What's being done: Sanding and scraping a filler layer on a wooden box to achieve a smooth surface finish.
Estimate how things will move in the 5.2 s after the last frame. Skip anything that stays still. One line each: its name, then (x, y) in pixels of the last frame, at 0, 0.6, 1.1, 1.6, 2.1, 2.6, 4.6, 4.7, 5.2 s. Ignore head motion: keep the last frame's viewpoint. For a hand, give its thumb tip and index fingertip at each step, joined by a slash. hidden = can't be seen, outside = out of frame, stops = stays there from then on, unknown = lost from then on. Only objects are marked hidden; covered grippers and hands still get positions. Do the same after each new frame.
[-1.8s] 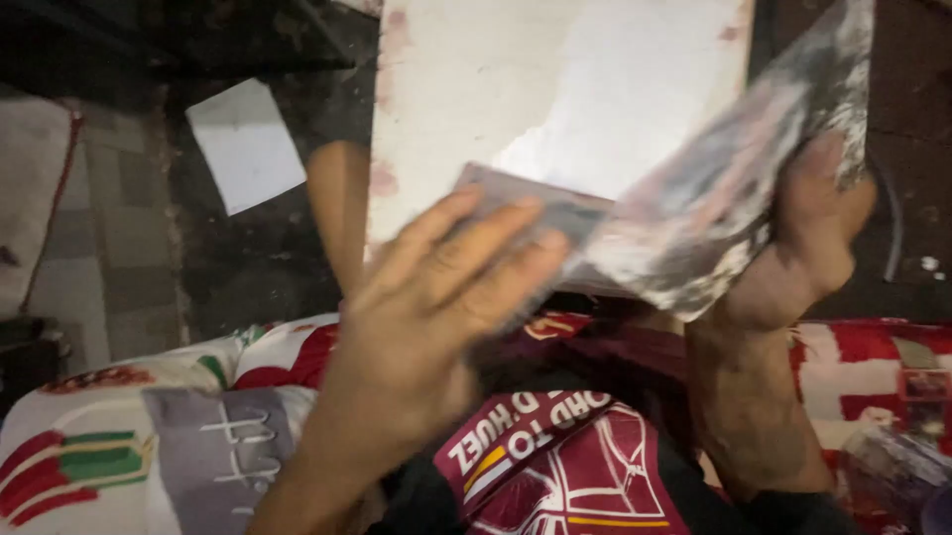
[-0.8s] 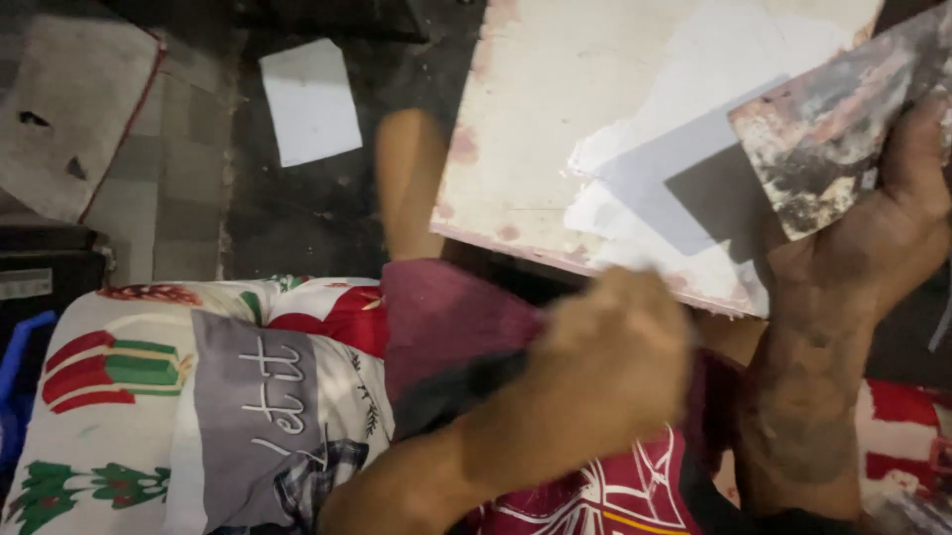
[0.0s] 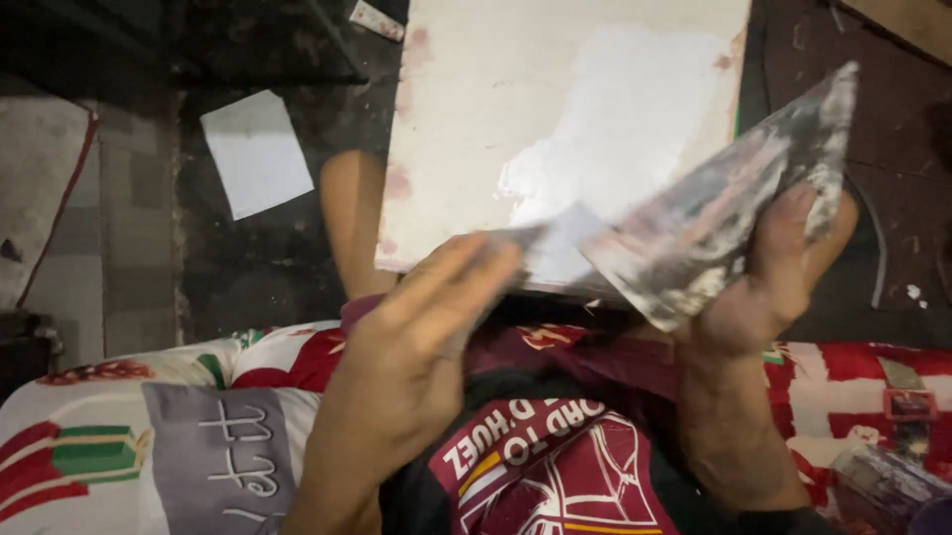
small grey metal scraper: (498, 275) (554, 290) (470, 306) (464, 349) (488, 293) (525, 301) (517, 316) (511, 326) (526, 338)
large stained metal scraper plate: (729, 208) (718, 245) (730, 148) (715, 156) (722, 151) (718, 154) (760, 161) (744, 161) (734, 163)
left hand: (436, 346)/(507, 256) (546, 310)/(544, 240) (458, 380)/(463, 297) (482, 387)/(497, 335) (480, 335)/(479, 260) (581, 308)/(568, 272) (519, 376)/(528, 318) (519, 386)/(541, 327) (535, 403)/(526, 331)
right hand: (791, 188)/(769, 211) (766, 275)/(831, 236) (798, 128)/(765, 167) (792, 142)/(762, 72) (803, 133)/(768, 69) (800, 134)/(773, 74) (859, 158)/(832, 120) (832, 157)/(825, 89) (818, 150)/(821, 97)

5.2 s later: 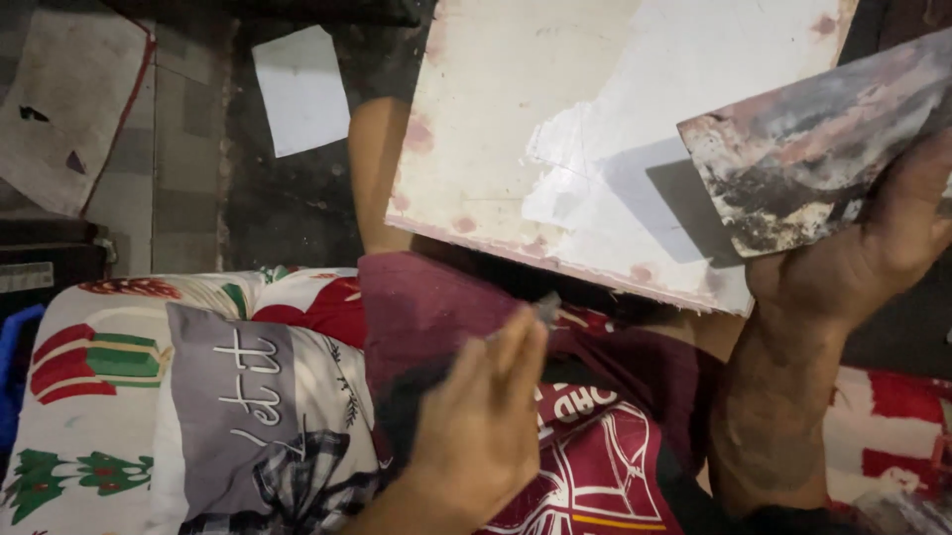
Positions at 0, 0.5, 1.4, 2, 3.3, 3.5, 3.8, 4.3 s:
small grey metal scraper: (533, 318) (555, 280) (508, 283) hidden (624, 223) (569, 216) (486, 206) (500, 196)
large stained metal scraper plate: (811, 152) (802, 150) (821, 144) (829, 130) (872, 110) (841, 111) (835, 111) (777, 176)
left hand: (530, 387)/(534, 310) (569, 326)/(557, 261) (489, 417)/(517, 261) (631, 370)/(620, 337) (595, 334)/(644, 291) (573, 337)/(576, 324) (473, 272)/(491, 285) (433, 265)/(490, 234)
right hand: (928, 146)/(950, 76) (922, 146)/(924, 68) (928, 146)/(936, 49) (937, 140)/(947, 43) outside/(932, 21) (942, 87)/(904, 38) (932, 92)/(899, 24) (882, 147)/(813, 132)

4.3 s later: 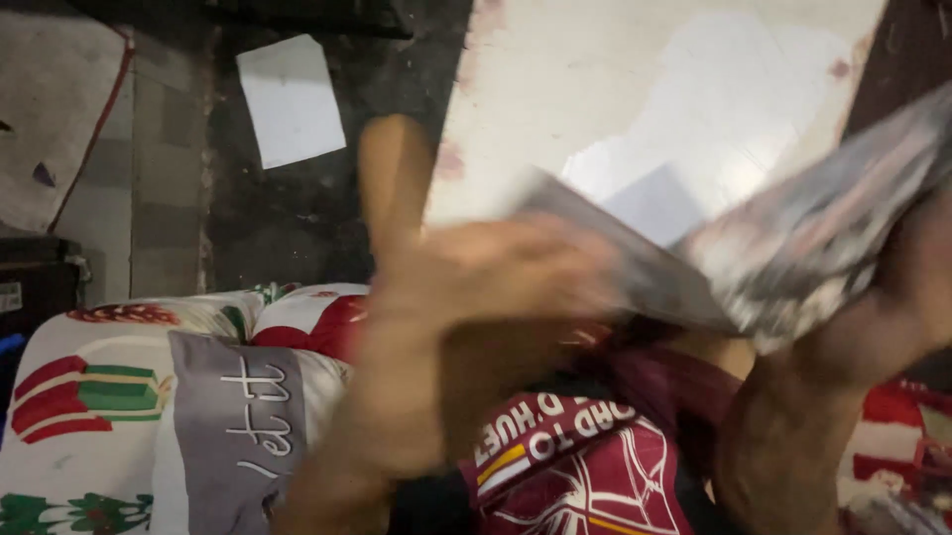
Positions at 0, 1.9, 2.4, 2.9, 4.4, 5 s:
small grey metal scraper: (617, 265) (730, 312) (456, 249) hidden (265, 96) outside
large stained metal scraper plate: (826, 223) (874, 359) outside outside hidden (881, 143)
white wooden box with filler patches: (654, 126) (654, 126) (654, 126) (654, 126) (577, 59) (602, 19)
left hand: (546, 330)/(606, 301) (665, 361)/(759, 355) (447, 296)/(441, 269) unknown
right hand: (932, 204)/(859, 184) outside outside outside unknown

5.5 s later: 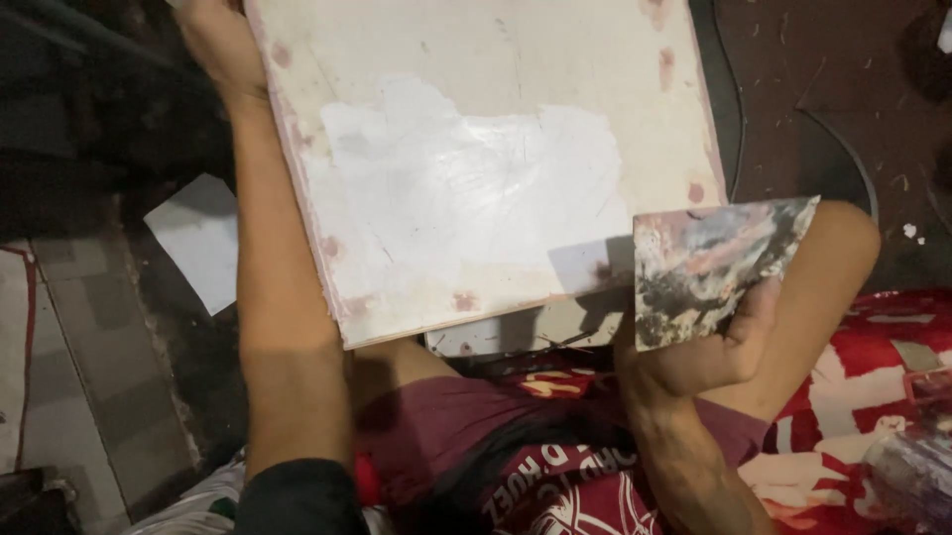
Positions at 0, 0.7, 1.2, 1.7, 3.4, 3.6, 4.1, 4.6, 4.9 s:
small grey metal scraper: (73, 36) (86, 26) (82, 452) (375, 483) outside (424, 484) outside (239, 437) (282, 394)
large stained metal scraper plate: (711, 267) (699, 293) (757, 342) (686, 367) (607, 397) (623, 424) (589, 412) (612, 227) (553, 166)
white wooden box with filler patches: (483, 134) (478, 127) (516, 129) stops
left hand: outside (116, 12)/outside (113, 468)/(135, 404) (359, 504)/(346, 462) outside (405, 522)/(427, 512) outside/(398, 480) (256, 472)/(227, 446) (290, 411)/(277, 379)
right hand: (763, 281)/(748, 255) (744, 305)/(741, 240) (827, 368)/(811, 306) (712, 433)/(752, 299) (608, 442)/(575, 423) (661, 406)/(584, 365) (607, 439)/(602, 379) (665, 212)/(636, 175) (557, 138)/(555, 164)

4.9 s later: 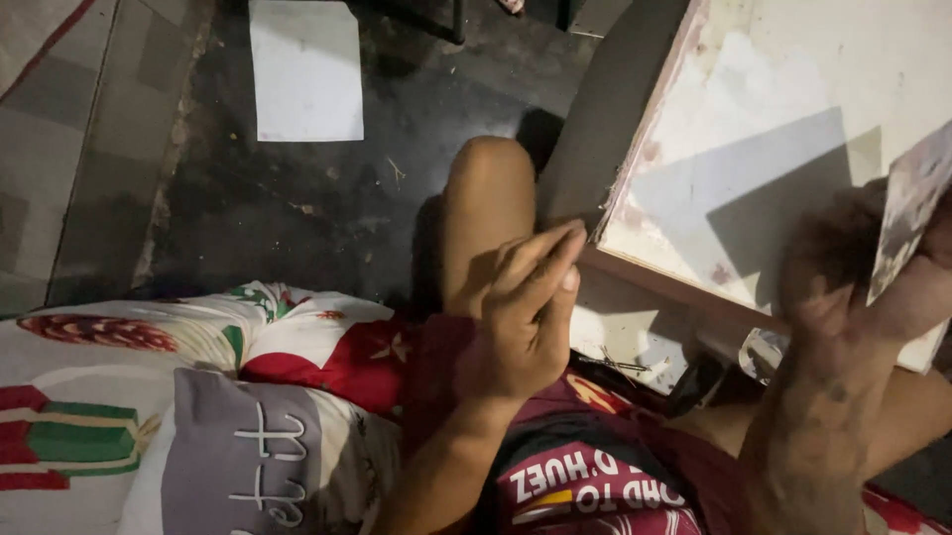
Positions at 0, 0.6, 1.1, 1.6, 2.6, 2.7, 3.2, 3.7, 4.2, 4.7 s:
small grey metal scraper: (573, 253) (576, 252) (576, 210) (585, 214) (573, 218) (570, 221) (547, 223) (551, 248) (555, 274) (527, 181)
large stained metal scraper plate: (910, 205) (901, 216) (915, 209) (909, 204) (935, 189) (935, 182) (929, 189) (923, 192) (925, 187) (936, 188)
left hand: (568, 274)/(580, 235) (572, 279)/(590, 251) (549, 246)/(581, 226) (562, 247)/(585, 224) (559, 255)/(587, 237) (551, 255)/(583, 241) (526, 252)/(555, 233) (593, 281)/(614, 231) (523, 311)/(582, 274) (595, 258)/(595, 257)
right hand: (941, 185)/(922, 205) (929, 193)/(923, 215) (945, 203)/(931, 186) (932, 195)/(929, 176) outside outside/(947, 135) outside/(937, 158) outside/(936, 146) outside/(942, 136) outside

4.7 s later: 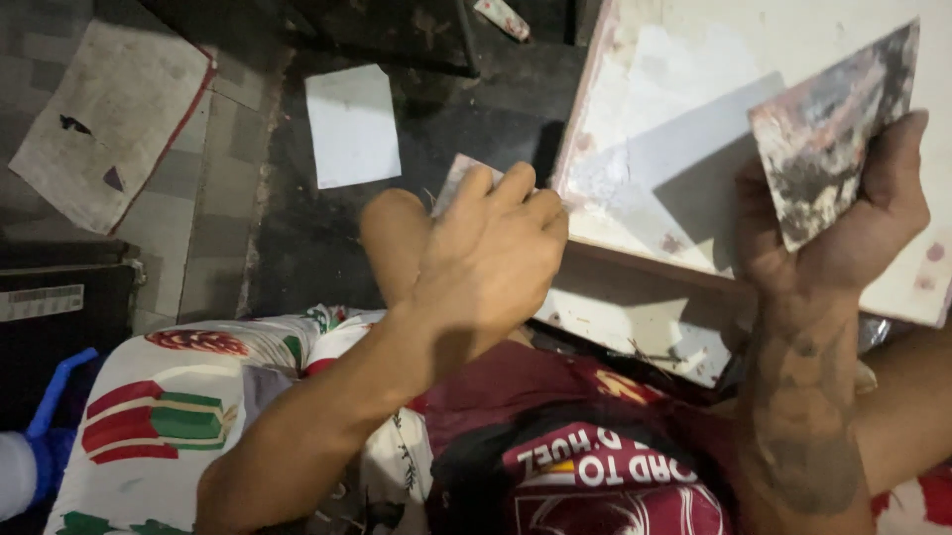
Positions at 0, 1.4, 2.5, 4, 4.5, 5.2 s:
small grey metal scraper: (464, 186) hidden (485, 359) (462, 310) (499, 265) (522, 236)
large stained metal scraper plate: (830, 134) (929, 406) (747, 355) outside (915, 199) (906, 190)
left hand: (533, 243)/(537, 243) (577, 415)/(655, 386) (475, 380)/(461, 337) (460, 328)/(463, 273) (505, 254)/(511, 218) (526, 266)/(530, 236)
right hand: (908, 109)/(835, 74) outside (834, 381)/(768, 313) (890, 280)/(949, 333) (937, 126)/(906, 137) (915, 135)/(896, 134)

